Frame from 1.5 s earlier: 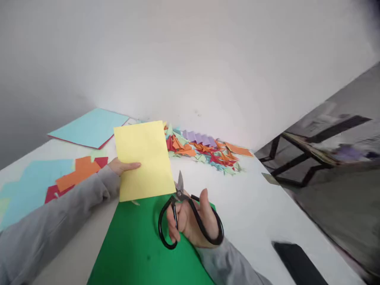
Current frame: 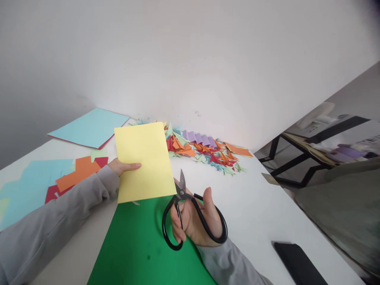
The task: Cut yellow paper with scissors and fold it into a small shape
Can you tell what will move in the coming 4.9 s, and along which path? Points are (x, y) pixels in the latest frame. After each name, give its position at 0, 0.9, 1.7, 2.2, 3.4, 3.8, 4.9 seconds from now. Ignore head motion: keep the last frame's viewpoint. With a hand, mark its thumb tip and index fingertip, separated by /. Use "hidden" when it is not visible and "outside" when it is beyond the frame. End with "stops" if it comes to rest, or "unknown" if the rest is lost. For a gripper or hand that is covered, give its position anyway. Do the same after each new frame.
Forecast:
yellow paper sheet: (144, 162) (147, 166) (148, 170) (148, 172) (147, 171) (148, 172) (150, 173)
left hand: (143, 164)/(141, 157) (146, 168)/(144, 160) (146, 171)/(146, 165) (142, 160)/(147, 164) (144, 167)/(144, 162) (146, 168)/(145, 162) (147, 169)/(147, 164)

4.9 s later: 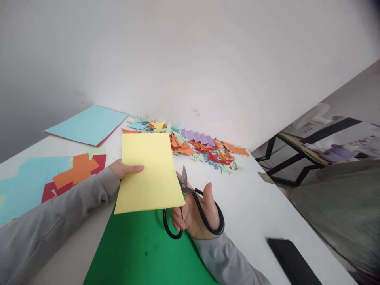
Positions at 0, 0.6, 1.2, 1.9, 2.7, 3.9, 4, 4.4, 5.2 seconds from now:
yellow paper sheet: (148, 171) (152, 179) (150, 181) (148, 180) (149, 182) (149, 185) (149, 188) (151, 188) (150, 195)
left hand: (146, 167)/(145, 162) (144, 164)/(148, 166) (143, 168)/(146, 161) (142, 168)/(146, 160) (143, 169)/(148, 161) (143, 173)/(149, 166) (144, 174)/(150, 168) (145, 174)/(151, 166) (145, 179)/(153, 172)
right hand: (206, 181)/(173, 172) (206, 180)/(174, 173) (205, 181)/(172, 173) (205, 181)/(172, 174) (206, 180)/(173, 172) (206, 180)/(172, 176) (204, 180)/(171, 178) (206, 180)/(175, 174) (204, 179)/(170, 179)

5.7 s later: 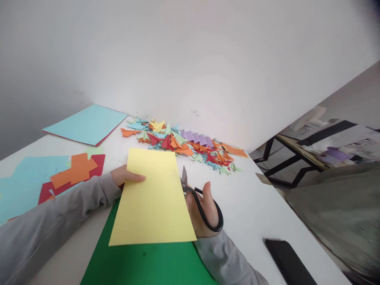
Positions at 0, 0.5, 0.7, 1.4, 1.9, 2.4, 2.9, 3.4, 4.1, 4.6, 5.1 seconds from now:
yellow paper sheet: (153, 194) (151, 194) (153, 192) (155, 205) (149, 206) (150, 209) (151, 209) (149, 216) (145, 222) (149, 220) (156, 220)
left hand: (146, 179)/(154, 172) (146, 179)/(153, 172) (146, 179)/(152, 172) (143, 168)/(150, 167) (144, 173)/(149, 166) (145, 175)/(151, 169) (145, 175)/(151, 168) (145, 178)/(152, 173) (144, 179)/(152, 173) (145, 180)/(153, 174) (149, 181)/(154, 174)
right hand: (205, 180)/(174, 173) (204, 179)/(174, 173) (207, 180)/(177, 171) (206, 178)/(172, 178) (200, 179)/(168, 180) (202, 178)/(170, 178) (204, 180)/(171, 178) (202, 180)/(168, 178) (202, 181)/(169, 191) (204, 180)/(171, 177) (203, 179)/(176, 171)

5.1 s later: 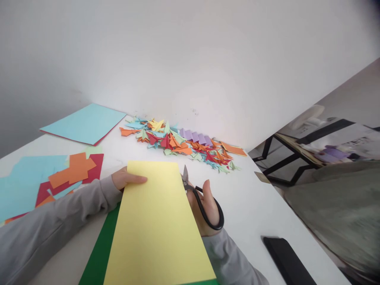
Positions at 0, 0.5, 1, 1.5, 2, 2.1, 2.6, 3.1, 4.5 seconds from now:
yellow paper sheet: (156, 219) (144, 223) (152, 221) (145, 223) (150, 223) stops
right hand: (203, 178)/(176, 171) (205, 179)/(167, 192) (206, 177)/(174, 172) (208, 177)/(174, 196) (206, 176)/(172, 184) (207, 175)/(172, 176) (205, 176)/(173, 176) (208, 176)/(175, 174) (209, 178)/(179, 170)

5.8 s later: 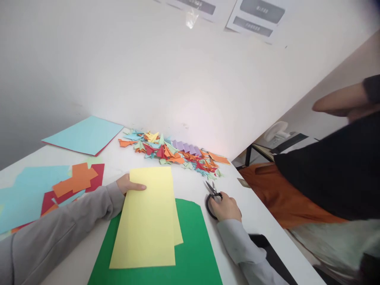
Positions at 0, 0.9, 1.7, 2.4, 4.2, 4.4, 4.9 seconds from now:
black-handled scissors: (215, 198) (224, 205) stops
yellow paper sheet: (147, 215) (137, 188) (116, 172) (97, 156) stops
yellow paper sheet: (178, 228) (168, 195) (172, 191) (169, 190) (162, 207) (161, 212) (162, 212)
left hand: (147, 188)/(149, 181) (130, 164)/(129, 162) unknown
right hand: (213, 197)/(220, 194) (181, 181)/(180, 183) (185, 181)/(184, 183) (191, 180)/(188, 171) (170, 203)/(172, 204) (169, 206)/(172, 209) (170, 202)/(177, 192)

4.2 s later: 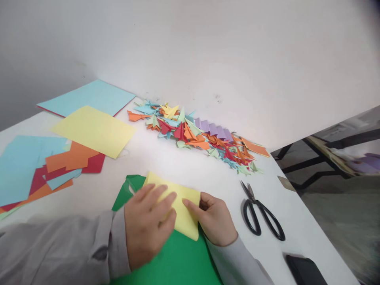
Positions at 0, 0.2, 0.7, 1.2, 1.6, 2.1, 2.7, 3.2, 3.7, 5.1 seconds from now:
yellow paper sheet: (173, 205) (171, 209) (172, 208) (175, 203) (173, 203) (172, 201) (171, 195) stops
left hand: (169, 218)/(177, 214) (173, 231)/(182, 221) (168, 216)/(176, 211) (167, 215)/(175, 205) (168, 218)/(175, 207) (168, 216)/(175, 208) (165, 210)/(173, 203) stops
right hand: (185, 201)/(187, 201) (183, 204)/(185, 206) (185, 198)/(194, 184) (189, 192)/(197, 183) (187, 191)/(193, 180) (182, 219)/(184, 196) stops

